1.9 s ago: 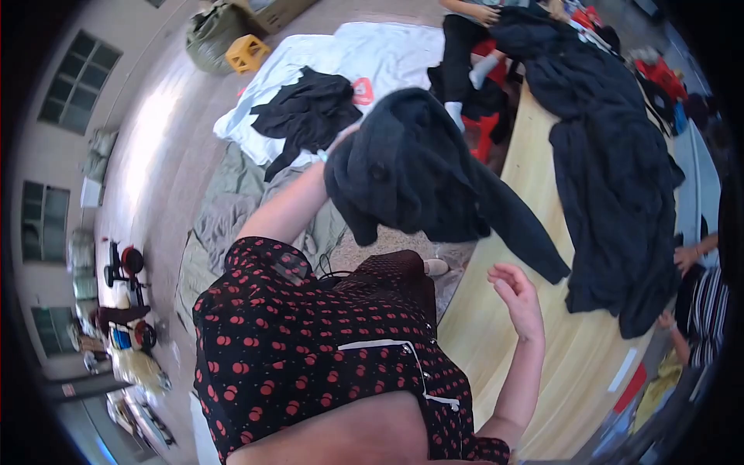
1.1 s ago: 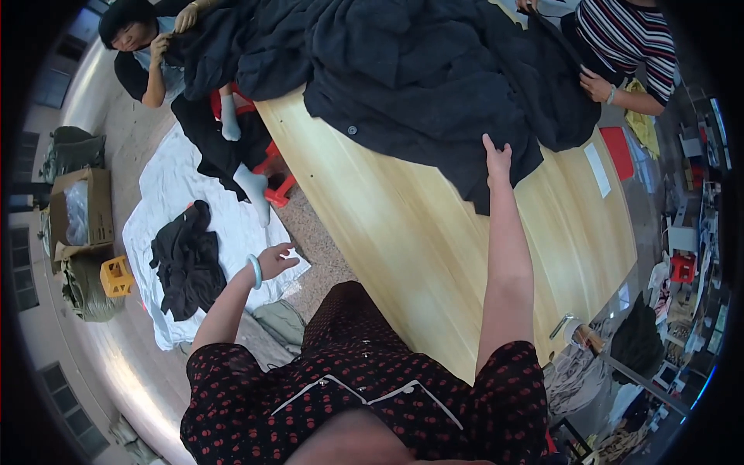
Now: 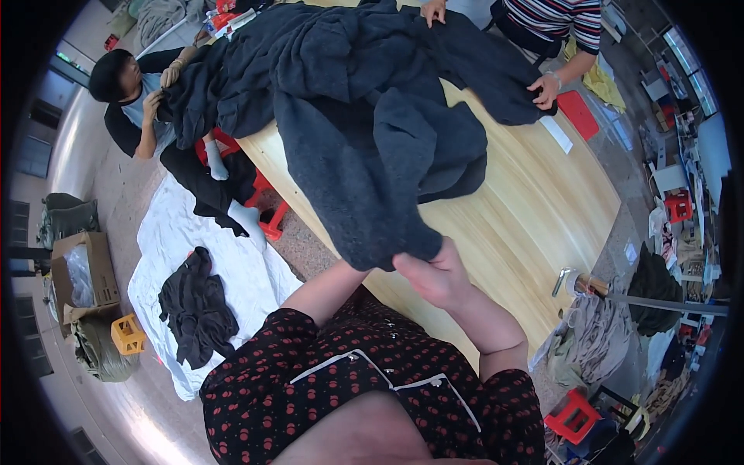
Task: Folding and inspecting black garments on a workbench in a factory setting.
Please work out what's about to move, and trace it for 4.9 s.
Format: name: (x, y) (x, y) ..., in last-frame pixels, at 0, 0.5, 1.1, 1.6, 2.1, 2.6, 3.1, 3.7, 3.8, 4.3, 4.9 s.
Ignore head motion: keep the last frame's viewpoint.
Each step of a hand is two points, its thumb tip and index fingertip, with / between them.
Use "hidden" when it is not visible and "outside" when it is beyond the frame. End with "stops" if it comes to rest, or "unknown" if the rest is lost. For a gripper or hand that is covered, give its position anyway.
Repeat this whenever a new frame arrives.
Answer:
black button-up jacket: (378, 174) (483, 200) (473, 195) (578, 184) (538, 225) (400, 213) (403, 213) (403, 210) (407, 211) (416, 220) (416, 217)
left hand: (409, 220)/(415, 203) (389, 212)/(405, 184) outside unknown
right hand: (399, 252)/(385, 247) (627, 231)/(627, 194) (638, 237)/(633, 212) (671, 200)/(656, 179) (658, 200)/(654, 179) (440, 236)/(439, 229) (446, 254)/(449, 247) (459, 299)/(465, 296) (462, 307)/(467, 304) (472, 290)/(472, 287) (468, 295)/(468, 293)

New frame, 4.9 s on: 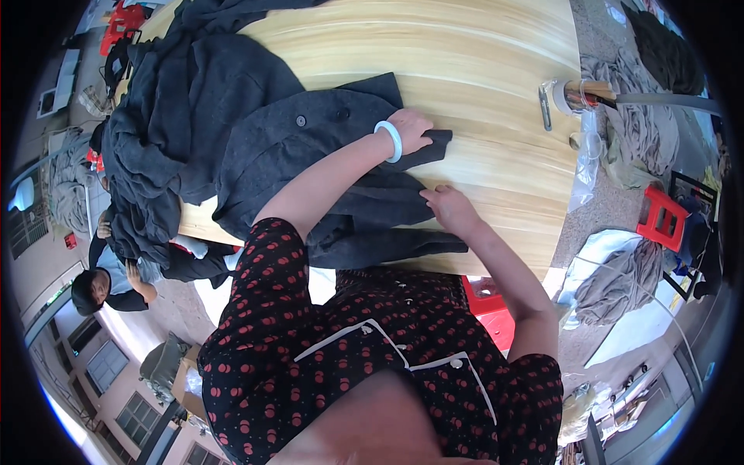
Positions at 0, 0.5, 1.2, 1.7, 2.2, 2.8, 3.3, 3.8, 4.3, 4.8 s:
black button-up jacket: (325, 169) (297, 180) (290, 196) (301, 204) (307, 193) (303, 191) (314, 210) (310, 205) (295, 211) (330, 209)
left hand: (430, 143)/(424, 131) (413, 146)/(416, 143) (426, 163)/(426, 160) (448, 161)/(446, 162) (448, 160)/(439, 158) (442, 170)/(433, 166) (433, 197)/(430, 190) (427, 190)/(420, 184) (398, 206)/(385, 197) (359, 228)/(360, 217)
right hand: (432, 205)/(431, 201) (424, 194)/(417, 187) (445, 210)/(440, 202) (461, 187)/(458, 166) (457, 178)/(452, 162) (450, 170)/(448, 161) (452, 184)/(453, 177) (445, 182)/(438, 173) (451, 196)/(437, 180) (487, 202)/(468, 174)

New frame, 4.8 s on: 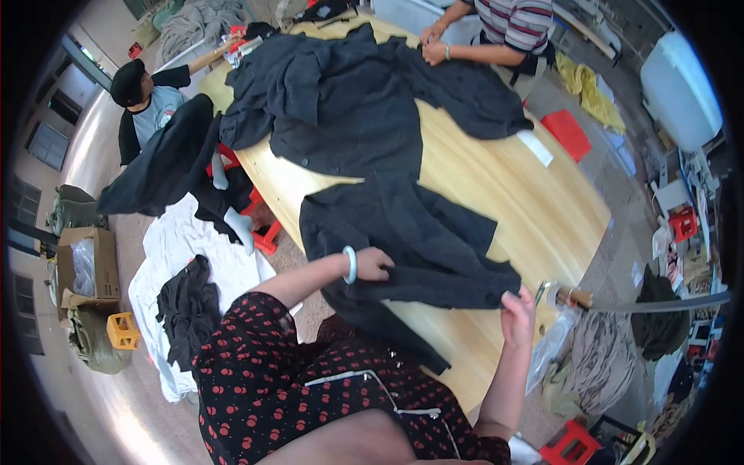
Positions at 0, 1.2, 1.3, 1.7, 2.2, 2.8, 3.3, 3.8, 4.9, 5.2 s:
black button-up jacket: (395, 244) (402, 272) (397, 278) (396, 284) (395, 289) (400, 289) (398, 292) (397, 292) (396, 285) (390, 284)
left hand: (385, 276)/(389, 271) (327, 237)/(334, 240) (337, 245)/(339, 244) (392, 245)/(394, 240) (441, 272)/(437, 257) (447, 276)/(441, 269) (444, 282)/(439, 272) (442, 277)/(444, 271) (440, 268)/(427, 265) (403, 250)/(394, 248)
right hand: (504, 295)/(502, 277) (525, 289)/(522, 286) (504, 283)/(502, 286) (451, 276)/(456, 266) (441, 287)/(444, 282) (449, 283)/(451, 278) (452, 283)/(456, 280) (456, 283)/(456, 280) (453, 284)/(457, 281) (421, 276)/(425, 268)

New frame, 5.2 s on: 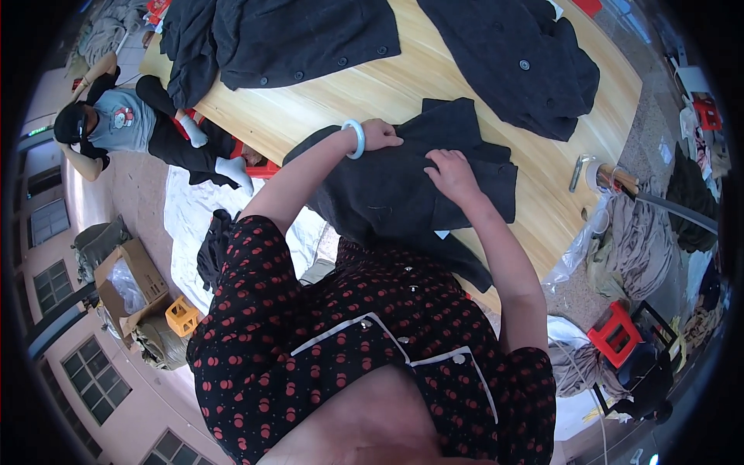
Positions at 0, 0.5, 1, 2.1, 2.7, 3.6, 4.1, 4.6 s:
left hand: (403, 144)/(392, 142) (421, 168)/(418, 151) (427, 151)/(420, 154) (440, 165)/(432, 165) (383, 150)/(377, 155) (398, 164)/(391, 163) (393, 174)/(388, 167) (390, 186)/(387, 173)
right hand: (430, 170)/(433, 159) (431, 179)/(428, 173) (430, 164)/(435, 158) (457, 163)/(455, 153) (401, 176)/(400, 164) (407, 171)/(407, 160) (405, 173)/(410, 173) (415, 162)/(417, 145)

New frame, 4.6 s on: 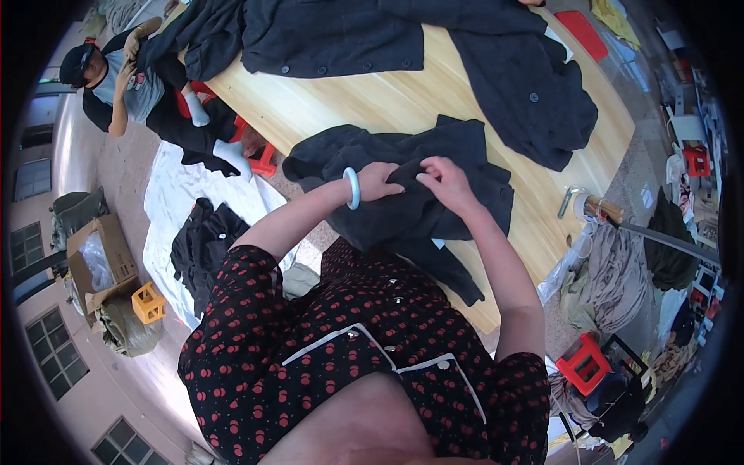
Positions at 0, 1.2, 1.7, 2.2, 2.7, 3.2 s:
black button-up jacket: (405, 198) (336, 206) (170, 268) (199, 243) stops
black button-up jacket: (334, 35) (334, 35) (334, 35) (334, 35) (336, 34) (329, 53)
left hand: (400, 191)/(398, 178) (280, 238)/(288, 232) (147, 323)/(148, 325) (291, 230)/(296, 230) (289, 152)/(297, 158) (298, 67)/(313, 67)
right hand: (428, 172)/(432, 156) (324, 209)/(320, 190) (159, 304)/(156, 294) (346, 94)/(349, 78) (343, 112)/(342, 100) (382, 193)/(383, 170)

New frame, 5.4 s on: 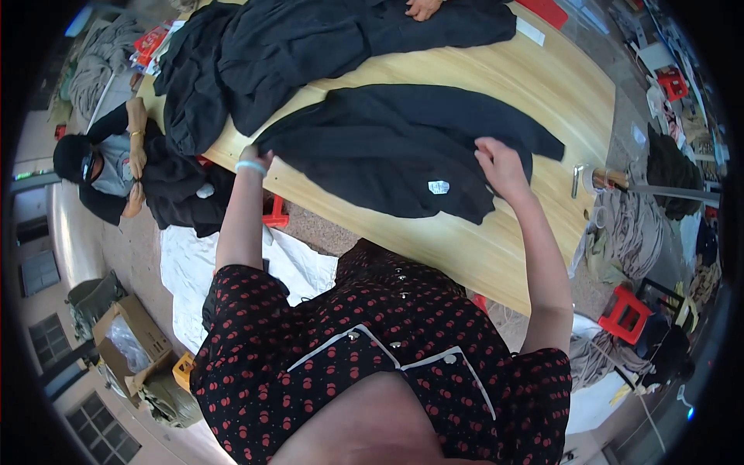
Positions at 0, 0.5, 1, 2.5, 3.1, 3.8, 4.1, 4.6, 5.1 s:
black button-up jacket: (389, 149) (406, 137) (435, 130) (448, 152) (414, 159) (442, 158) (445, 165) (447, 178) (468, 193)
left hand: (254, 144)/(258, 138) (384, 112)/(385, 106) (484, 179)/(492, 160) (494, 171)/(486, 170) (492, 174)/(478, 172) (479, 182)/(480, 176) (485, 189)/(486, 182) (447, 200)/(451, 187) (421, 191)/(414, 159)
right hand: (480, 154)/(480, 142) (462, 219)/(459, 192) (461, 208)/(463, 203) (505, 187)/(505, 180) (495, 183)/(496, 170) (496, 187)/(493, 181) (500, 190)/(491, 181) (520, 202)/(509, 191) (598, 220)/(585, 194)

